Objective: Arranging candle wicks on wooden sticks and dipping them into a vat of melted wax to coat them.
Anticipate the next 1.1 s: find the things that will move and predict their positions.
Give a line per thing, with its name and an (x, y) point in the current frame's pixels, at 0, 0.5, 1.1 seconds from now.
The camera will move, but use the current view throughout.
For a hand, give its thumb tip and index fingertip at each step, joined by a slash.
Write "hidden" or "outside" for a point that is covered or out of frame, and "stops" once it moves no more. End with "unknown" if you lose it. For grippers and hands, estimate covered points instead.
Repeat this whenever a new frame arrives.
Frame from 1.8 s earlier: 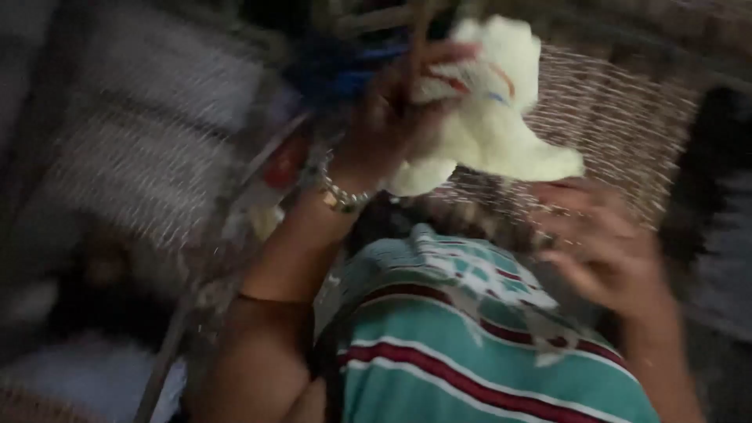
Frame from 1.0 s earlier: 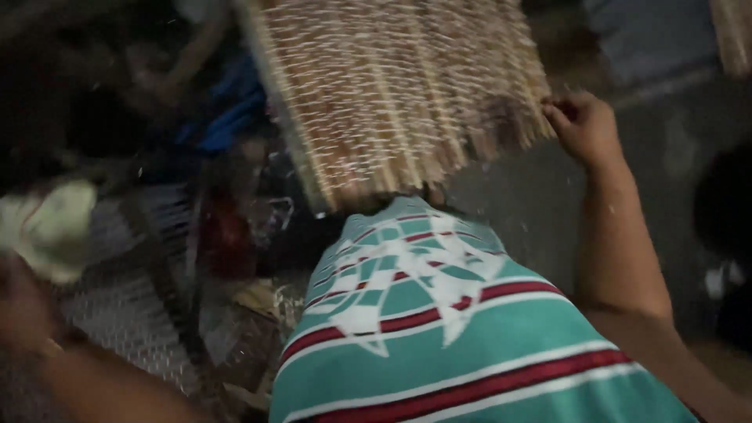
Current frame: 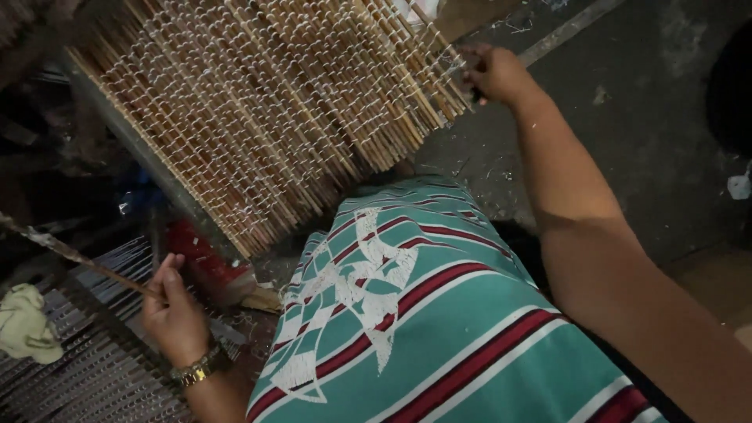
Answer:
right hand: (465, 74)/(459, 53) (460, 74)/(455, 53) (450, 86)/(429, 58)

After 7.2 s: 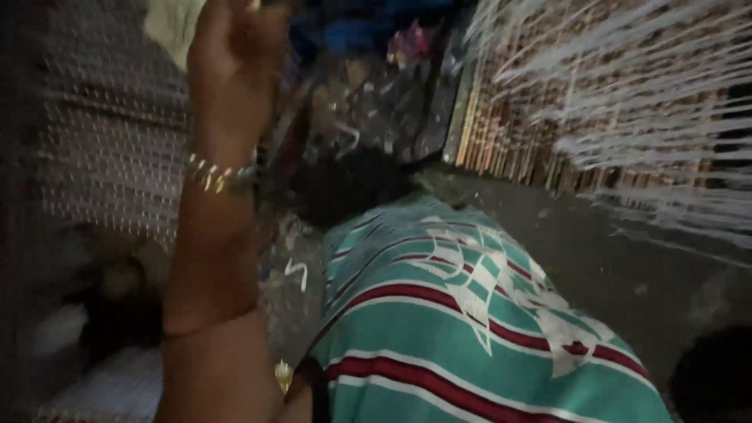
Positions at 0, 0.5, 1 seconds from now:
wax-coated stick with white end: hidden (167, 127) outside
left hand: (275, 22)/outside (138, 112)/(144, 72) (689, 165)/(731, 140)

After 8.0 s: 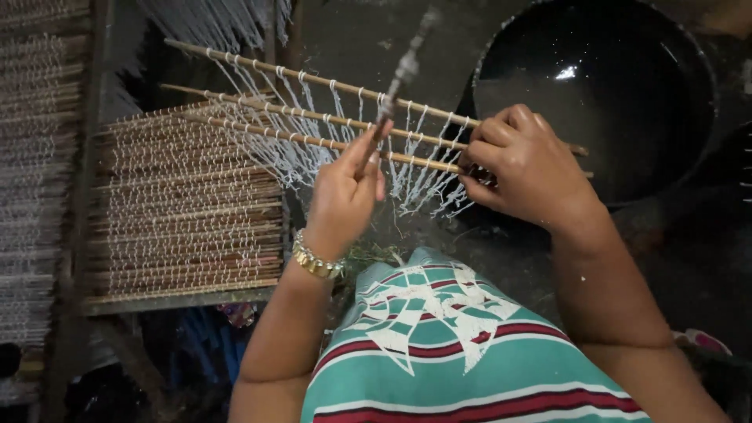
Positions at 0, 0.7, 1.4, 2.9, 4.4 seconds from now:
wax-coated stick with white end: (383, 120) (471, 157) (394, 120) (361, 113) (307, 93)
bunch of three wooden sticks with hanging wicks: (370, 127) (373, 130) (384, 145) (392, 140) (408, 139)
left hand: (369, 166)/(387, 129) (415, 183)/(444, 141) (366, 159)/(390, 111) (342, 145)/(347, 98) (291, 138)/(300, 92)
right hand: (459, 179)/(481, 167) (463, 179)/(478, 171) (466, 189)/(481, 176) (485, 186)/(489, 169) (513, 182)/(510, 164)

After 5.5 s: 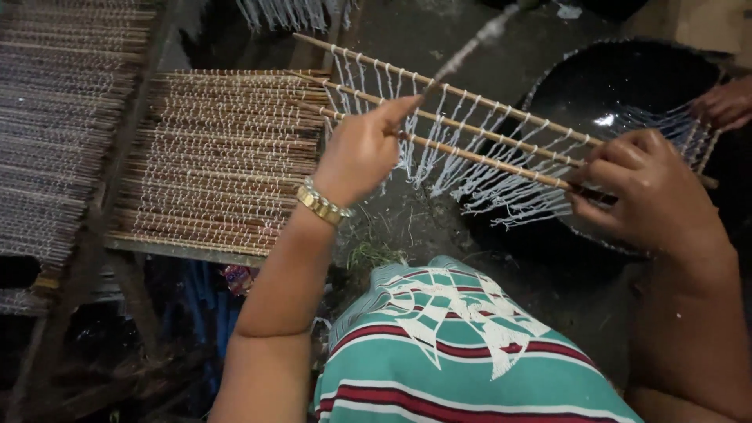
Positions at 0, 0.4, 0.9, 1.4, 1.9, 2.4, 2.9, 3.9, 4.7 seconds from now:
wax-coated stick with white end: (421, 99) (449, 116) (468, 140) (475, 125) (468, 121) (456, 122) (456, 129) (523, 170) (282, 125)
bunch of three wooden sticks with hanging wicks: (482, 133) (481, 131) (479, 131) (472, 123) (471, 122) (469, 104) (464, 100) outside (460, 53)
left hand: (385, 138)/(415, 102) (405, 144)/(436, 113) (419, 147)/(449, 105) (426, 149)/(456, 108) (425, 145)/(456, 102) (414, 152)/(442, 121) (419, 151)/(443, 112) (486, 127)/(530, 74) (326, 135)/(345, 116)
right hand: (571, 195)/(572, 180) (571, 194)/(572, 178) (566, 196)/(569, 179) (554, 186)/(563, 174) (553, 185)/(561, 173) (555, 174)/(558, 160) (549, 170)/(555, 153) (611, 75)/(613, 52) (592, 119)/(601, 103)

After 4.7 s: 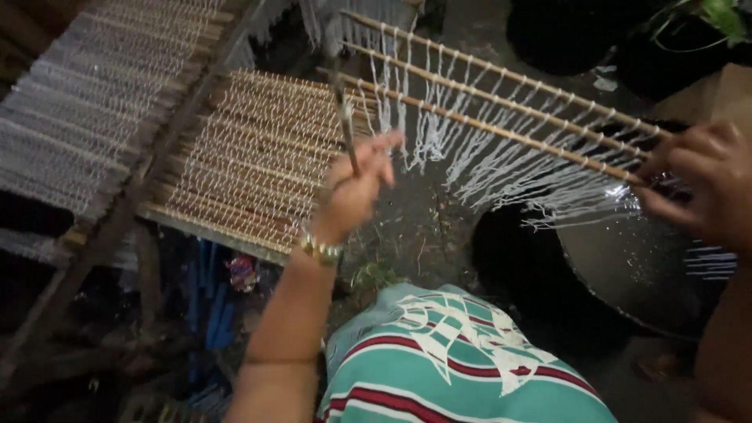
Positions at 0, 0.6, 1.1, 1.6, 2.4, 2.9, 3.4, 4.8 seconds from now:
wax-coated stick with white end: (349, 141) (442, 136) (466, 135) (486, 157) (439, 156) (434, 161) (413, 202) (381, 241)
bunch of three wooden sticks with hanging wicks: (517, 108) (522, 153) (513, 152) (516, 162) (530, 125) (562, 90) (562, 88) (567, 101)
left hand: (386, 157)/(406, 144) (416, 159)/(438, 117) (421, 164)/(446, 123) (443, 170)/(472, 135) (412, 186)/(415, 163) (409, 193)/(415, 173) (403, 212)/(408, 215) (385, 248)/(378, 253)
right hand: (633, 191)/(644, 178) (629, 222)/(637, 210) (623, 225)/(631, 215) (622, 232)/(629, 222) (647, 222)/(654, 202) (660, 190)/(674, 182) (672, 189)/(681, 172) (686, 205)/(694, 187)

